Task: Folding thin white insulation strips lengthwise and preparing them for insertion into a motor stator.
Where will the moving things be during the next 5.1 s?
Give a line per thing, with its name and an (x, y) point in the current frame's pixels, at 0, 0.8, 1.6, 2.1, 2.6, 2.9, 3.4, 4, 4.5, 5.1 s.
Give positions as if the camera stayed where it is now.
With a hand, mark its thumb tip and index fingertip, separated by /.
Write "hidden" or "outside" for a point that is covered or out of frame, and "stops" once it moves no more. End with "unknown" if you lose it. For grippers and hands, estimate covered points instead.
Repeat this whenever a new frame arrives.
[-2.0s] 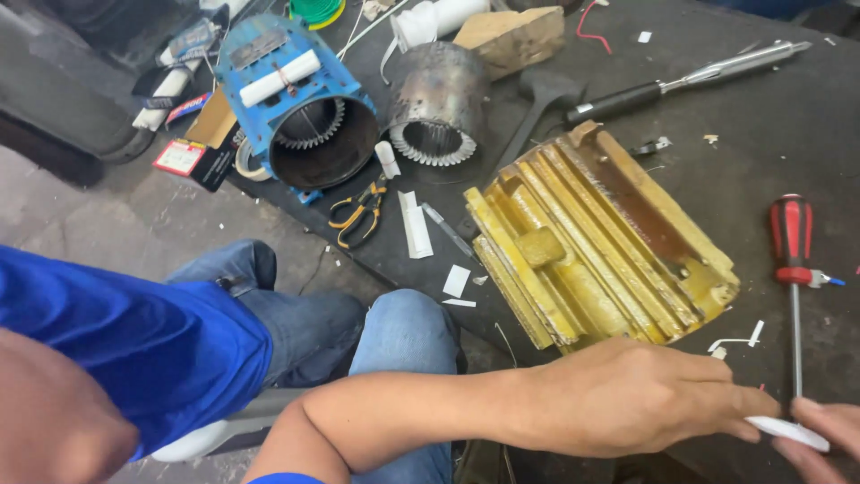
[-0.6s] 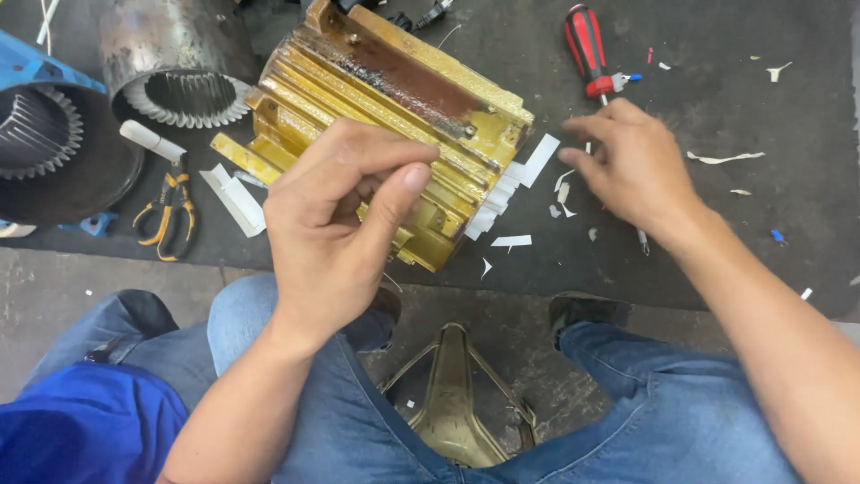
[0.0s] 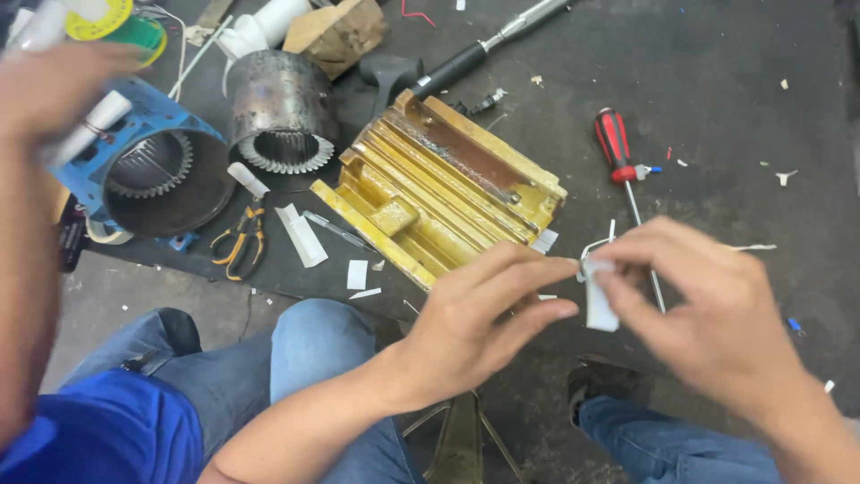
white insulation strip: (599, 296) (605, 335) (595, 312) (588, 306) (581, 310) (588, 317) (576, 319) (598, 316) (598, 325) (605, 323)
left hand: (572, 313)/(572, 268) (568, 309)/(587, 287) (580, 324)/(590, 308) (575, 314)/(582, 301) (571, 307)/(575, 315) (590, 323)/(590, 323) (582, 326)/(587, 306) (586, 323)/(594, 314) (590, 334)/(597, 327) (587, 337)/(602, 324)
right hand: (600, 273)/(595, 265) (606, 321)/(594, 290) (598, 322)/(596, 301) (594, 308)/(593, 302) (594, 321)/(583, 316) (593, 325)/(586, 325) (602, 330)/(593, 323) (618, 325)/(611, 318) (608, 327)/(612, 338) (617, 325)/(615, 321)

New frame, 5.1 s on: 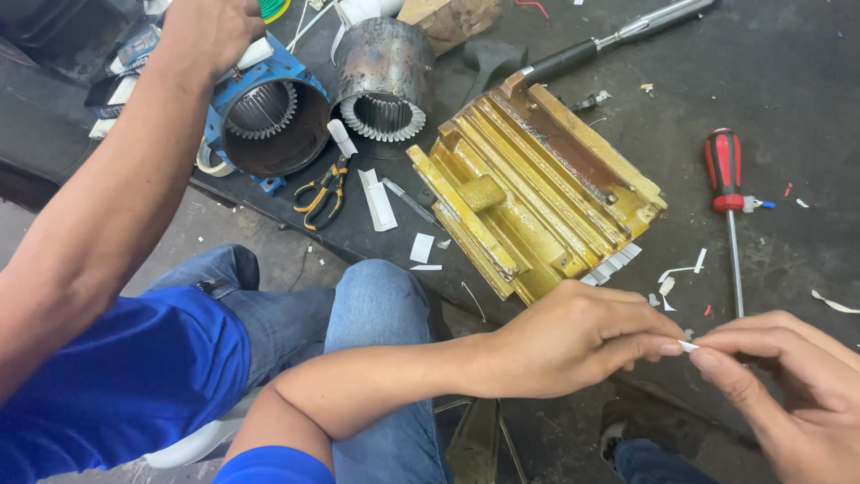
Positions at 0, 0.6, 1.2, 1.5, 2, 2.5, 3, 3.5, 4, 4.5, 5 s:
white insulation strip: (687, 347) (686, 350) (753, 351) (794, 337) (705, 352) (667, 315) (668, 295) (664, 297) (658, 301) (671, 312) (678, 316)
left hand: (668, 354)/(686, 345) (673, 358)/(677, 353) (680, 347)/(704, 347) (682, 373)/(689, 328) (668, 354)/(687, 327) (656, 325)/(671, 303) (644, 305)/(660, 279) (643, 300)/(664, 280) (638, 296)/(659, 287) (661, 321)/(679, 285) (649, 311)/(659, 296)
right hand: (697, 353)/(696, 348) (699, 359)/(697, 348) (739, 380)/(727, 328) (770, 338)/(750, 326) (698, 367)/(696, 321) (672, 326)/(669, 304) (658, 295)/(664, 280) (660, 300)/(669, 289) (665, 297)/(666, 295) (680, 321)/(683, 305) (671, 329)/(676, 308)

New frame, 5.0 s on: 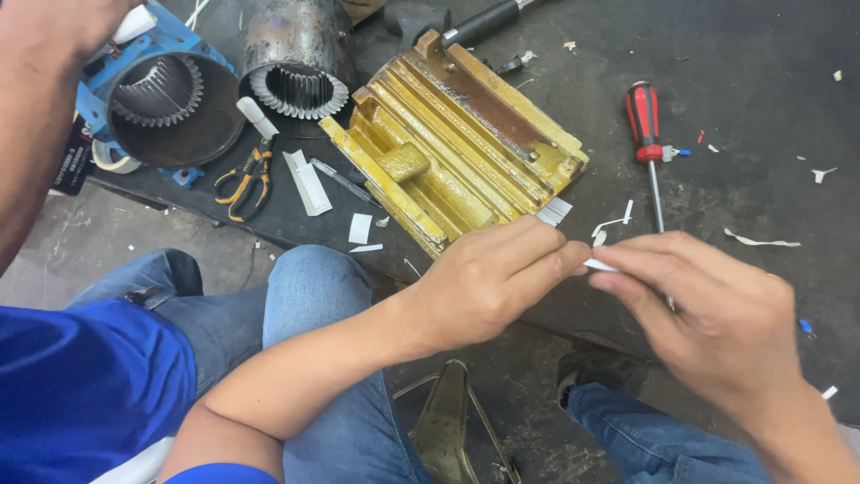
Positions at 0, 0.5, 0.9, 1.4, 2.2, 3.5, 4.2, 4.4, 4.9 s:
white insulation strip: (599, 265) (610, 267) (606, 270) (597, 203) (565, 212) (557, 214) (569, 204) (554, 212) (553, 217)
left hand: (571, 263)/(580, 247) (591, 273)/(596, 241) (585, 272)/(586, 254) (542, 209)/(540, 181) (542, 209)/(543, 190) (551, 255)/(558, 229) (575, 319)/(578, 311) (580, 329)/(586, 325) (581, 330)/(587, 327)
right hand: (595, 278)/(598, 257) (612, 272)/(618, 250) (607, 280)/(613, 257) (614, 218)/(622, 200) (579, 215)/(581, 216) (561, 255)/(555, 263) (585, 205)/(587, 195) (566, 210)/(567, 206) (561, 208)/(568, 201)

